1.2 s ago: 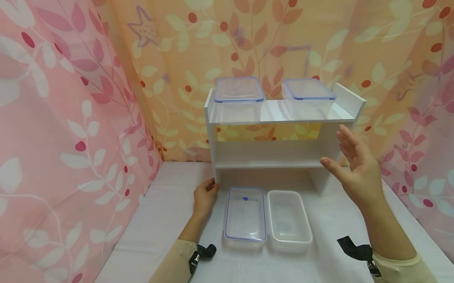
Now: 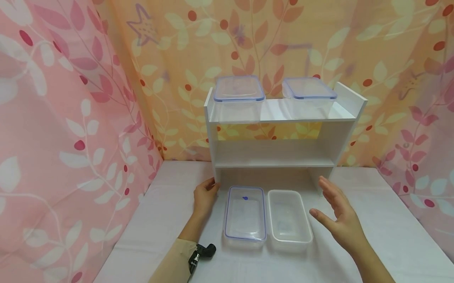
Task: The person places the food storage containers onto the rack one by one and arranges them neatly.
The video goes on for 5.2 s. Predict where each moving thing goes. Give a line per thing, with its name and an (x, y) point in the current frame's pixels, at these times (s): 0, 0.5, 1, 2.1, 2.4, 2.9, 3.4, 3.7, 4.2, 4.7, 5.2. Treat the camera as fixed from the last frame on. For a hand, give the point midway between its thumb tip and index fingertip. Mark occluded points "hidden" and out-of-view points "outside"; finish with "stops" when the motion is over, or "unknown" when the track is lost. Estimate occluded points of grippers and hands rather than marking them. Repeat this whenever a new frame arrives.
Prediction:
clear container with white-rimmed lid: (289, 219) (289, 219) (289, 219) (289, 219) (289, 219) (289, 219) (290, 218) (291, 217) (292, 215) (295, 213) (295, 210)
right hand: (316, 200) (309, 212) (305, 219) (301, 233) (298, 234) (295, 231) (296, 231) (297, 230) (299, 228) (302, 225) (303, 224)

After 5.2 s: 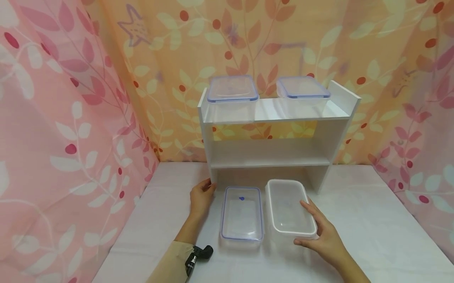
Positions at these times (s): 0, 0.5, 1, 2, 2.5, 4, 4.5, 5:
clear container with white-rimmed lid: (291, 210) (292, 204) (287, 197) (270, 184) (262, 173) (245, 151) (241, 148) (237, 146)
right hand: (299, 223) (301, 217) (297, 209) (280, 194) (271, 182) (251, 155) (247, 149) (243, 147)

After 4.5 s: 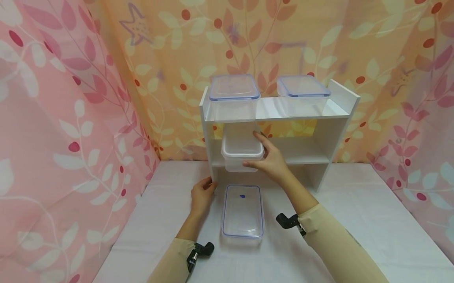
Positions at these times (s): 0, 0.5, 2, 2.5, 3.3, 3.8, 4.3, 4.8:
clear container with white-rimmed lid: (242, 146) (238, 144) (233, 143) stops
right hand: (247, 148) (244, 145) (241, 142) (241, 142) (249, 152) (253, 166) (256, 178) (257, 189)

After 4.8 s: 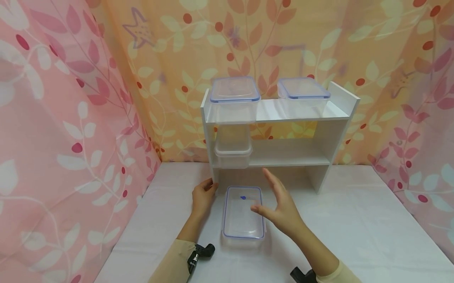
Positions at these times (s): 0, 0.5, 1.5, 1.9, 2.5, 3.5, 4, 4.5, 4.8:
right hand: (257, 189) (259, 202) (254, 217) (255, 222) (251, 228) stops

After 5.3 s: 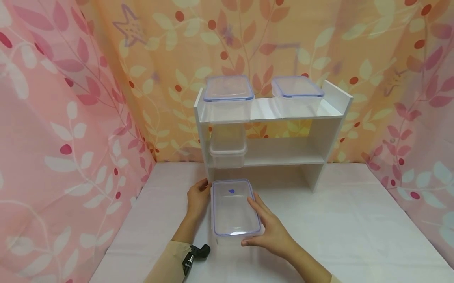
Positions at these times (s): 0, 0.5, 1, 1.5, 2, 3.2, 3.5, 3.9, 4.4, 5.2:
clear container with blue-rimmed lid and blue vent: (236, 211) (237, 204) (249, 196) (266, 188) (277, 184) (295, 161) (295, 157) (294, 150) (291, 145) (288, 142)
right hand: (244, 221) (247, 213) (260, 206) (278, 199) (291, 196) (309, 171) (308, 164) (306, 156) (302, 150) (299, 145)

